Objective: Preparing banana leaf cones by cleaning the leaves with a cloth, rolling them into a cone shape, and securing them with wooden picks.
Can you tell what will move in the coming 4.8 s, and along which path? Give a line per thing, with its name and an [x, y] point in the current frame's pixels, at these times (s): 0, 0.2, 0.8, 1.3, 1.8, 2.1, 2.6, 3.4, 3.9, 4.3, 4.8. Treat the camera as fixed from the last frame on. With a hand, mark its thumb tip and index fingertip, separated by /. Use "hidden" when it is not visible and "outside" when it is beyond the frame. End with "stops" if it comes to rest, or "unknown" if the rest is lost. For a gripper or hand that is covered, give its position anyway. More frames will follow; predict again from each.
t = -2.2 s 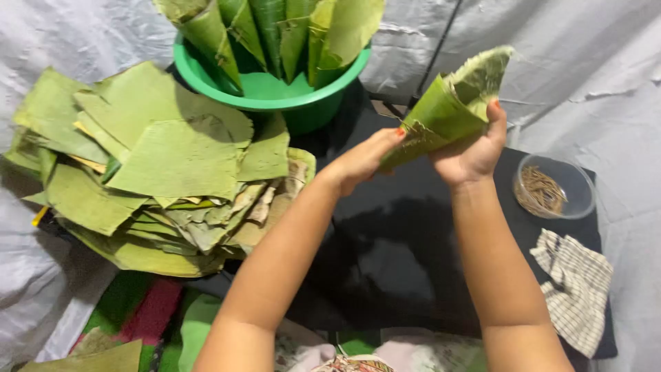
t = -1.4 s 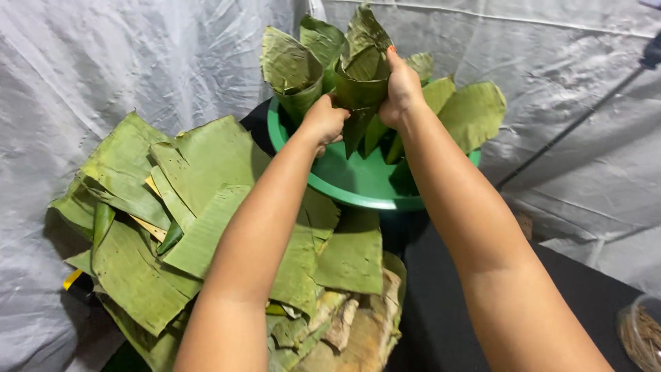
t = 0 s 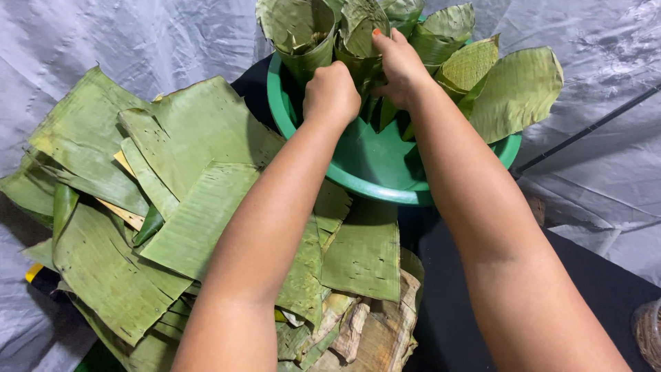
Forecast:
rolled banana leaf cone: [362, 50] [359, 53] [375, 97] stops
flat banana leaf piece: [207, 222] [207, 222] [207, 222] [239, 242] [219, 281] [247, 360] outside outside outside stops
left hand: [342, 94]/[341, 88] [339, 84]/[335, 86] [216, 146]/[217, 141] [190, 231]/[180, 214] [171, 270]/[168, 254] [181, 272]/[175, 254] [424, 291]/[425, 269] [474, 337]/[481, 332] [457, 345]/[464, 335] [455, 353]/[463, 355] [458, 353]/[462, 348]
right hand: [376, 32]/[368, 30] [381, 25]/[387, 23] [377, 110]/[378, 74] [303, 260]/[291, 234] [321, 260]/[315, 254] [363, 292]/[348, 280] outside/[601, 363] outside outside outside [493, 369]/[495, 337]

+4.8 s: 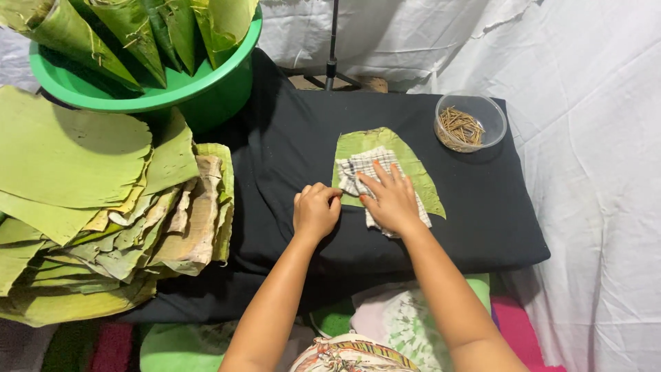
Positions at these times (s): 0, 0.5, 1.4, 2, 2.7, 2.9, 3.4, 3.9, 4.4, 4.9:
white checkered cloth: [377, 181] [412, 177] [380, 144] [367, 171] [406, 174] [414, 174] [411, 162] [364, 151] [418, 131] [379, 181]
right hand: [363, 197]/[359, 178] [412, 185]/[404, 172] [367, 154]/[364, 136] [362, 173]/[358, 160] [394, 189]/[394, 166] [413, 183]/[408, 167] [424, 168]/[419, 151] [351, 160]/[351, 142] [426, 134]/[432, 120] [408, 179]/[406, 171]

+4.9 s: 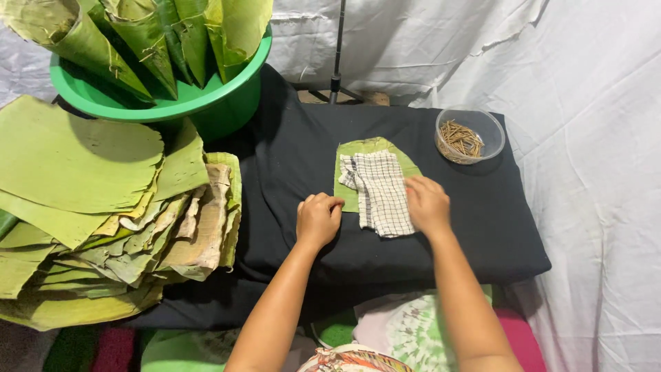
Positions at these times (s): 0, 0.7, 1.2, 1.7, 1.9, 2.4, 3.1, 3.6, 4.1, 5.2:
white checkered cloth: [379, 191] [381, 190] [358, 175] [321, 172] [319, 157] [383, 178] [331, 153] [383, 187] [367, 166] [334, 149]
left hand: [339, 207]/[342, 205] [387, 210]/[378, 189] [399, 209]/[388, 188] [342, 193]/[342, 185] [334, 176]/[336, 166] [409, 207]/[405, 181] [337, 168]/[334, 155] [393, 205]/[392, 193] [394, 191]/[391, 172] [328, 161]/[323, 149]
right hand: [407, 189]/[406, 181] [426, 198]/[424, 187] [427, 198]/[421, 191] [427, 198]/[420, 192] [427, 198]/[420, 192] stops

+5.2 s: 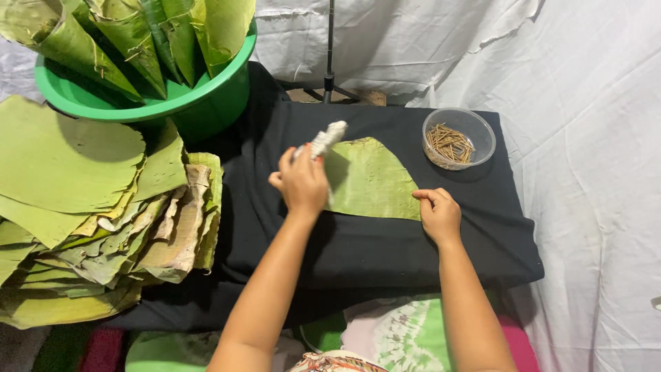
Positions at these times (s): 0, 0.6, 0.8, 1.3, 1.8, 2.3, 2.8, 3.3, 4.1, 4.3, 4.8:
flat banana leaf piece: [370, 180] [370, 180] [370, 180] [370, 180] [370, 180] [370, 180] [370, 180] [382, 185] [380, 210] [367, 206] [357, 177]
white checkered cloth: [324, 147] [368, 183] [369, 180] [351, 167] [336, 165] [259, 141] [279, 171] [269, 176] stops
left hand: [318, 159]/[313, 147] [392, 214]/[389, 190] [392, 214]/[388, 188] [369, 194]/[363, 174] [343, 186]/[338, 171] [261, 157]/[261, 144] [306, 198]/[298, 176] [334, 196]/[338, 194] [313, 174]/[321, 169] [315, 168]/[318, 164] [316, 163]/[319, 158]
right hand: [424, 201]/[412, 197] [426, 201]/[414, 194] [428, 199]/[417, 194] [443, 199]/[432, 193] [444, 199]/[433, 193] [445, 199]/[433, 194] [443, 200]/[433, 194] [449, 210]/[431, 190] [454, 180]/[454, 175] [449, 161]/[450, 164] [421, 148]/[423, 147]

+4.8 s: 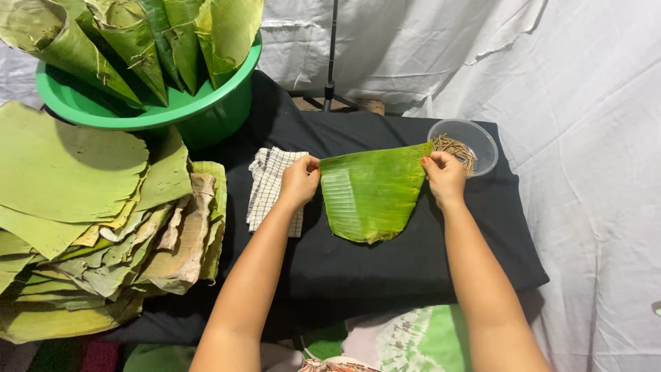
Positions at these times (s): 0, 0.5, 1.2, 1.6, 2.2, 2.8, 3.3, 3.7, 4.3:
flat banana leaf piece: [372, 192] [367, 195] [370, 198] [412, 207] stops
white checkered cloth: [272, 186] [272, 186] [272, 186] [283, 182] [368, 202] [367, 204] [323, 181] [329, 168] [363, 183]
left hand: [320, 173]/[322, 168] [318, 179]/[320, 176] [317, 178]/[315, 168] [310, 212]/[286, 184] [367, 204]/[356, 192] [391, 234]/[395, 212] [332, 204]/[342, 185] [321, 176]/[329, 166] [388, 209]/[390, 188]
right hand: [423, 159]/[425, 158] [415, 191]/[429, 164] [415, 199]/[412, 190] [415, 199]/[412, 191] [416, 199]/[412, 189] [407, 201]/[408, 186] stops

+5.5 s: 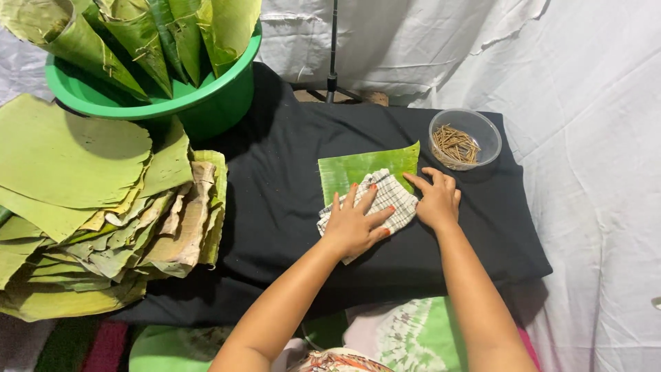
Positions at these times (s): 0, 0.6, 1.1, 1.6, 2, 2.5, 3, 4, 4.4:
white checkered cloth: [372, 207] [329, 182] [353, 192] [337, 171] [316, 160] [363, 199] [361, 200] [408, 186] [391, 168]
left hand: [388, 231]/[390, 212] [340, 197]/[338, 182] [382, 210]/[386, 192] [362, 189]/[366, 168] [324, 165]/[319, 161] [376, 177]/[361, 157] [327, 193]/[329, 176] stops
right hand: [420, 196]/[406, 176] [402, 192]/[407, 174] [402, 193]/[407, 176] [403, 193]/[407, 176] [401, 192]/[406, 177] [403, 194]/[408, 177] [410, 184]/[406, 176] [400, 198]/[395, 183] [396, 179]/[391, 171]

